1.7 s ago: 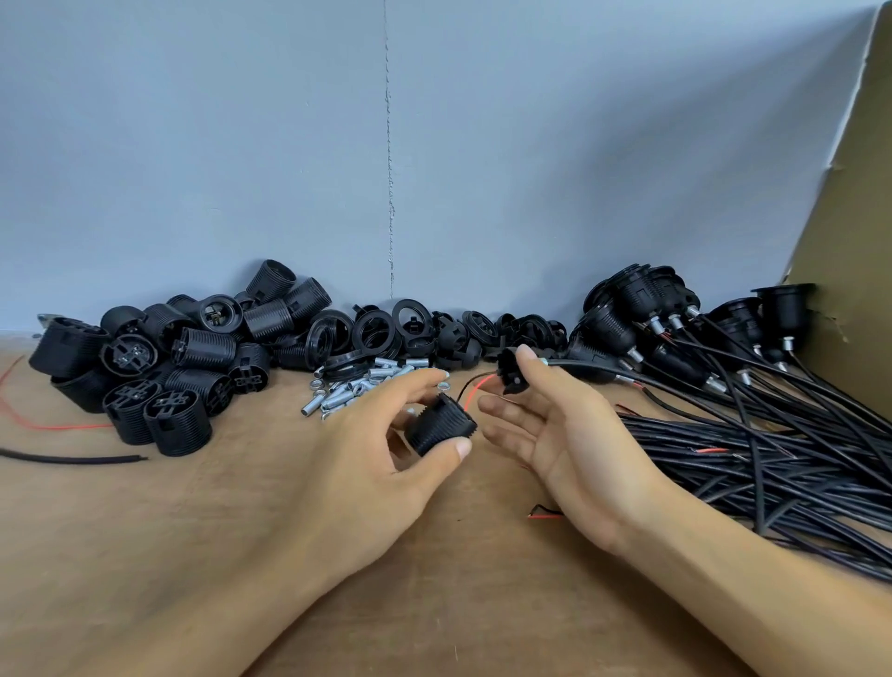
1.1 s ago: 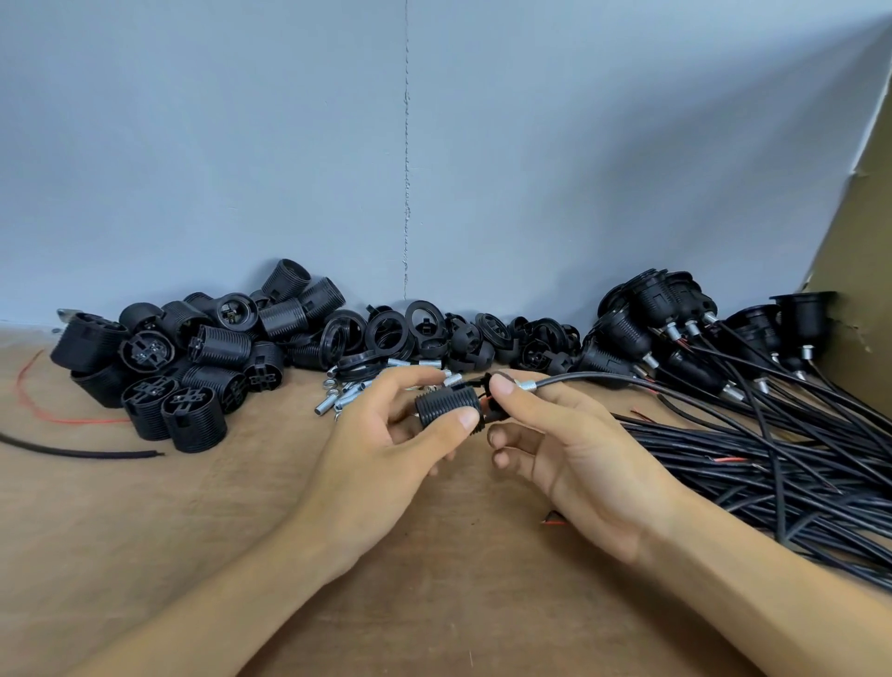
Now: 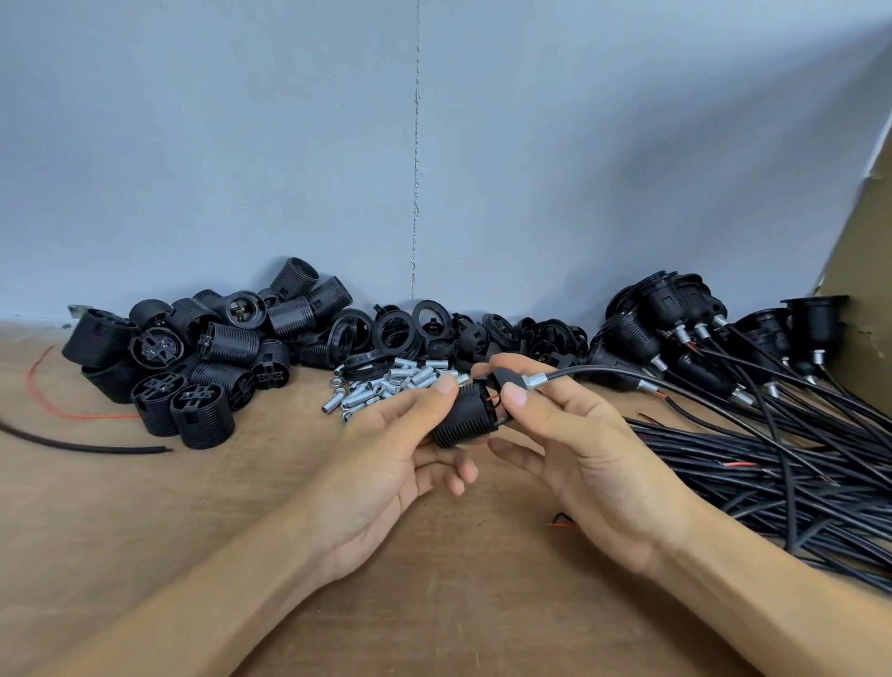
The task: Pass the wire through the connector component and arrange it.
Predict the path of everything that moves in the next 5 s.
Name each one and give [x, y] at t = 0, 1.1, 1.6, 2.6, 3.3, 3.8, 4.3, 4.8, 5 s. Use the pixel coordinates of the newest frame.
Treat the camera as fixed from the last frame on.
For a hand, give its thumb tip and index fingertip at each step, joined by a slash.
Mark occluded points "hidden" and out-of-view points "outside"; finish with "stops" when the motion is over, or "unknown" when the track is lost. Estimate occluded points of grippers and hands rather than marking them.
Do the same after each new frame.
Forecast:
black threaded lamp socket body: [464, 415] [444, 423] [445, 431] [431, 422] [441, 431] [442, 434] [437, 423] stops
black socket cap with cable: [507, 384] [487, 401] [475, 419] [480, 439] [488, 431] [487, 425] [476, 422] stops
left hand: [458, 387]/[486, 408] [441, 381]/[463, 422] [436, 388]/[468, 429] [499, 403]/[487, 418] [511, 465]/[473, 412] [512, 456]/[473, 422] [489, 449]/[461, 406] [498, 448]/[467, 393] [496, 455]/[464, 397]
right hand: [510, 397]/[483, 362] [502, 408]/[480, 392] [492, 438]/[470, 408] [497, 444]/[473, 400] [504, 423]/[472, 405] [506, 417]/[471, 406] [483, 419]/[441, 432] [479, 417]/[424, 430] [478, 412]/[418, 416]

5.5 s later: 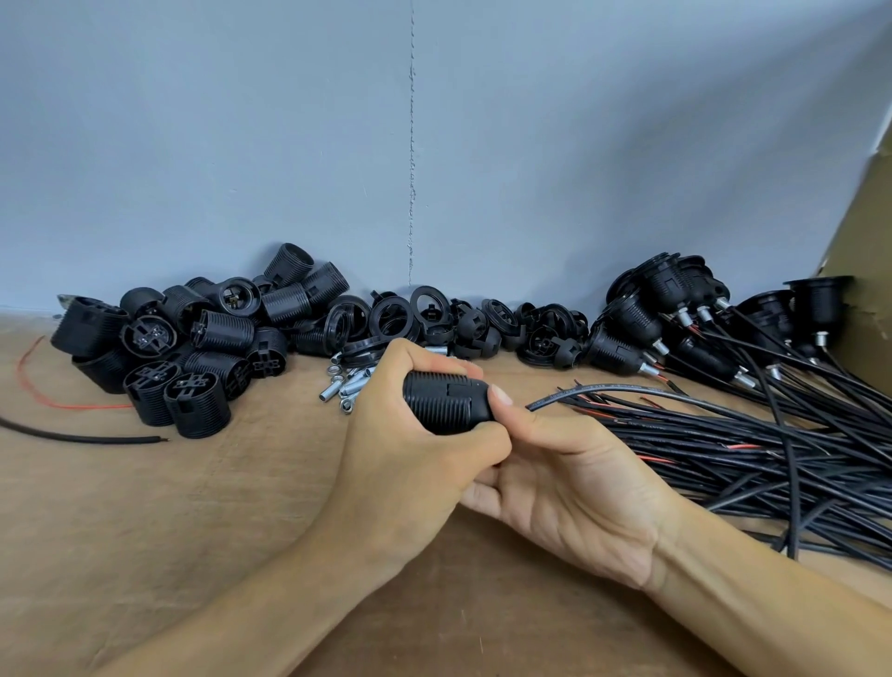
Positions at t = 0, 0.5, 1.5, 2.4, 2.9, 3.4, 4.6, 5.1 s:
black threaded lamp socket body: [436, 402] [464, 396] [471, 421] [468, 427] [470, 391] [469, 399] [480, 398] [476, 391]
black socket cap with cable: [478, 401] [500, 384] [505, 421] [503, 419] [510, 399] [506, 404] [520, 396] [515, 391]
black plastic shade ring: hidden hidden [518, 318] [462, 356] [418, 385] [441, 396] [451, 397] [452, 384]
left hand: [495, 444]/[471, 378] [498, 413]/[479, 379] [468, 429]/[456, 387] [429, 359]/[432, 325] [403, 349]/[443, 349] [447, 391]/[439, 348] [466, 446]/[462, 355] [447, 394]/[452, 356]
right hand: [478, 396]/[420, 393] [498, 359]/[463, 398] [514, 322]/[512, 313] [450, 427]/[439, 387] [482, 427]/[484, 363] [481, 435]/[476, 371] [496, 410]/[476, 375] [495, 396]/[481, 378]

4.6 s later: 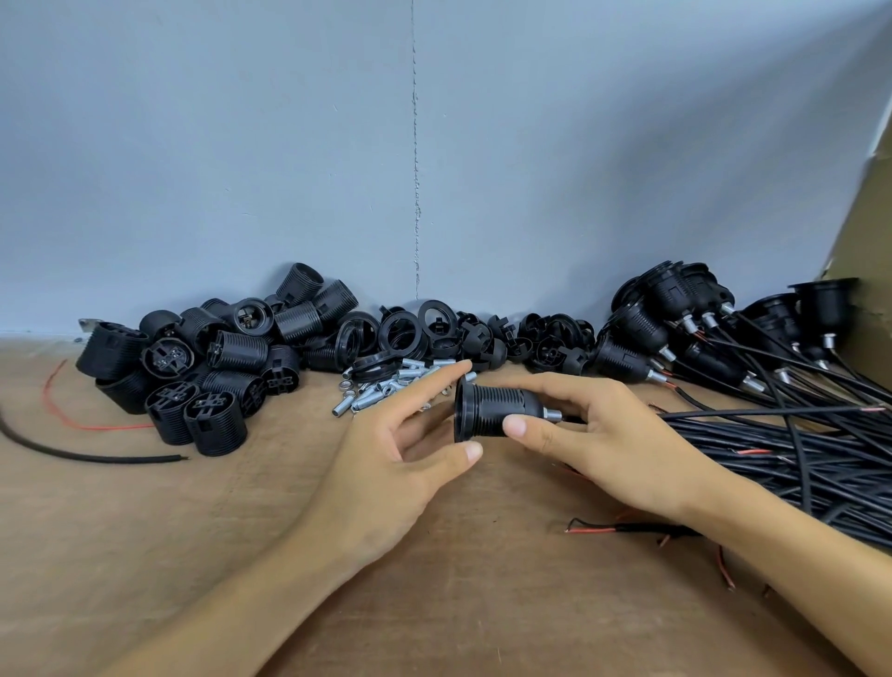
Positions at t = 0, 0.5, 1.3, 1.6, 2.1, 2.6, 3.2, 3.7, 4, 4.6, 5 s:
black threaded lamp socket body: [489, 410] [485, 403] [508, 377] [497, 396] [487, 399] [483, 408] [490, 406] [498, 415] [497, 416] [502, 410] [500, 405]
black socket cap with cable: [528, 408] [523, 402] [543, 383] [534, 399] [528, 402] [522, 410] [529, 403] [535, 418] [534, 419] [540, 413] [538, 409]
black plastic shade ring: [461, 410] [462, 397] [442, 430] [444, 424] [444, 397] [455, 404] [463, 405] [472, 412] [468, 417] [480, 409] [474, 405]
left hand: [477, 458]/[470, 368] [457, 408]/[461, 370] [469, 443]/[450, 396] [455, 440]/[451, 439] [453, 433]/[446, 352] [446, 405]/[470, 388] [461, 432]/[457, 367] [481, 438]/[481, 392] [474, 415]/[466, 375] [484, 446]/[485, 382] [469, 427]/[451, 367]
right hand: [506, 422]/[485, 387] [504, 408]/[489, 390] [523, 386]/[521, 366] [512, 403]/[509, 378] [503, 422]/[498, 375] [497, 439]/[492, 382] [508, 413]/[493, 386] [526, 387]/[506, 413] [526, 390]/[503, 406] [529, 381]/[508, 409] [529, 385]/[505, 391]

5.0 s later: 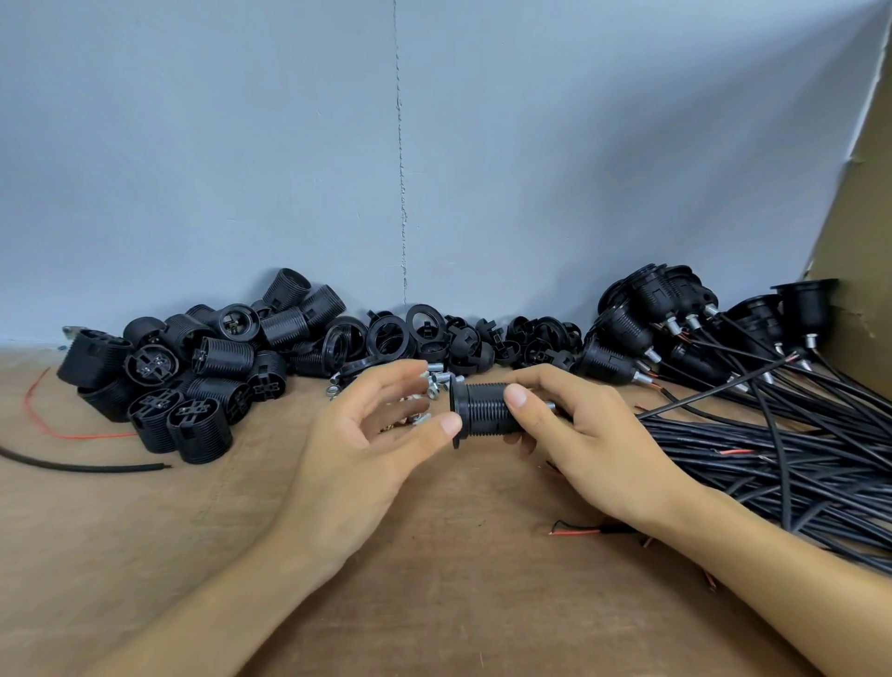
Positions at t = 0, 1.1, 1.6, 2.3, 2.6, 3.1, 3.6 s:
black threaded lamp socket body: [484, 409] [493, 384] [490, 386] [497, 385] [486, 392] [473, 425] [463, 387]
black socket cap with cable: [521, 412] [530, 378] [526, 381] [528, 378] [522, 388] [501, 417] [495, 396]
black plastic shade ring: [457, 409] [467, 381] [468, 382] [474, 383] [466, 393] [453, 438] [445, 388]
left hand: [452, 431]/[435, 371] [455, 414]/[463, 397] [414, 370]/[454, 383] [403, 371]/[455, 383] [432, 379]/[468, 382] [452, 425]/[445, 384] [457, 419]/[443, 365]
right hand: [512, 388]/[489, 395] [518, 375]/[509, 365] [513, 386]/[505, 367] [519, 385]/[507, 361] [509, 395]/[497, 369] [484, 433]/[473, 395] [491, 406]/[474, 361]

